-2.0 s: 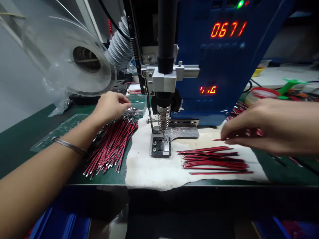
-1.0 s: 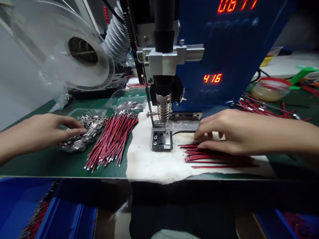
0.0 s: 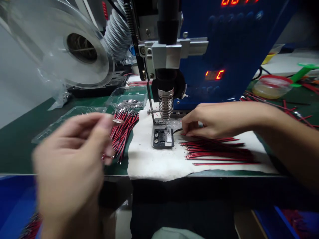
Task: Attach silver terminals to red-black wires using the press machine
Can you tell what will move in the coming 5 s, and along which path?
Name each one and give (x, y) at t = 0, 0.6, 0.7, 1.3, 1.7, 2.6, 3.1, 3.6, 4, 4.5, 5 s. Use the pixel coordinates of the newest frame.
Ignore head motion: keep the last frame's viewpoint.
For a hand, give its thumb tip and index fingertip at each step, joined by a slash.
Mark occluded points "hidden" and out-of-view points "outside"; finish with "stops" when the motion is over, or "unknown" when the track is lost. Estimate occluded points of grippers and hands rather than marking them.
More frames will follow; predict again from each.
red-black wire: (192, 134) (176, 128) (175, 129) stops
silver terminal: (117, 121) (161, 126) (162, 126) (163, 127) stops
left hand: (105, 118)/(102, 114) (161, 125)/(155, 125) (161, 125)/(155, 126) (163, 126)/(159, 128) stops
right hand: (191, 134)/(189, 139) (179, 129)/(178, 131) (176, 129)/(176, 131) (175, 130)/(173, 132) (175, 129)/(173, 131) (174, 128)/(172, 130) (175, 128)/(172, 131) stops

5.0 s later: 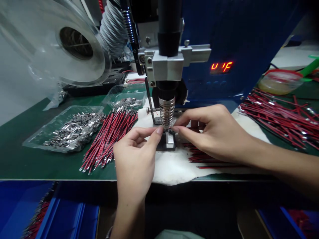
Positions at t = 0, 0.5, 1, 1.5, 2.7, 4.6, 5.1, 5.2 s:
red-black wire: (175, 128) (175, 128) (175, 128) (178, 130) (252, 129) hidden hidden hidden
red-black wire: hidden hidden hidden hidden hidden (234, 139) (186, 124) (183, 124)
left hand: (163, 127)/(160, 130) (163, 128)/(160, 130) (163, 128)/(160, 129) (157, 131)/(150, 126) (127, 92)/(123, 90) unknown
right hand: (178, 128)/(176, 132) (178, 128)/(175, 131) (178, 127)/(175, 131) (180, 129)/(176, 134) (258, 131)/(250, 130) (233, 143)/(218, 143) (191, 121)/(187, 128) (186, 122)/(183, 127)

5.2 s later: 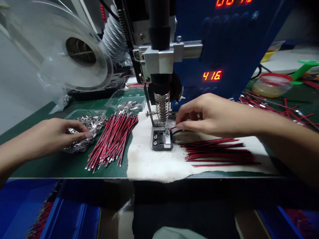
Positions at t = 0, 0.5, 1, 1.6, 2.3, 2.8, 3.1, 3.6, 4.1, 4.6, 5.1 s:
red-black wire: (178, 127) (173, 129) stops
silver terminal: hidden (138, 123) (161, 127) (164, 129) stops
left hand: (97, 130)/(89, 134) (139, 121)/(135, 118) (160, 126)/(156, 123) (162, 126)/(159, 130) (161, 127)/(159, 131) stops
right hand: (182, 124)/(179, 129) (171, 129)/(174, 132) (173, 130)/(174, 134) stops

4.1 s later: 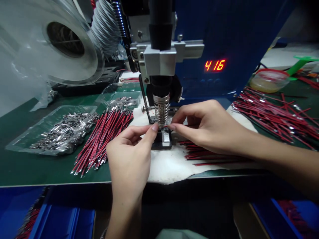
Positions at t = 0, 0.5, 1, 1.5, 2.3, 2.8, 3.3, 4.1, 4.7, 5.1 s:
left hand: (158, 125)/(156, 128) (158, 124)/(156, 127) (159, 125)/(156, 128) (158, 125)/(155, 128) (157, 129)/(154, 131) (157, 128)/(155, 130) (155, 127)/(155, 131) (148, 126)/(153, 133) (151, 127)/(154, 133) (153, 126)/(155, 131)

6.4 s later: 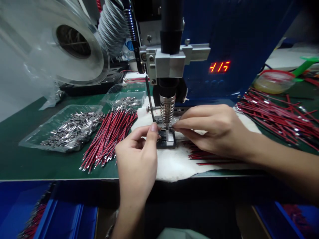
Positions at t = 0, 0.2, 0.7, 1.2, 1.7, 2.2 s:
left hand: (159, 126)/(159, 131) (159, 126)/(159, 131) (157, 126)/(159, 130) (155, 126)/(158, 132) (150, 124)/(153, 133) (152, 128)/(157, 134)
right hand: (184, 128)/(177, 134) (184, 127)/(176, 132) (182, 126)/(174, 128) (181, 128)/(175, 130) (182, 131)/(180, 132) (183, 131)/(179, 133)

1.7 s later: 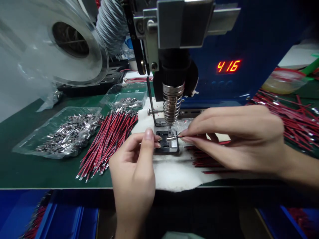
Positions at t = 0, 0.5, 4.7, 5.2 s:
red-black wire: (188, 137) (187, 137) (197, 188) (200, 185)
silver terminal: (171, 139) (170, 139) (181, 134) (193, 135)
left hand: (152, 130)/(155, 139) (154, 134)/(160, 141) (194, 172)/(196, 191) (200, 178)/(215, 181)

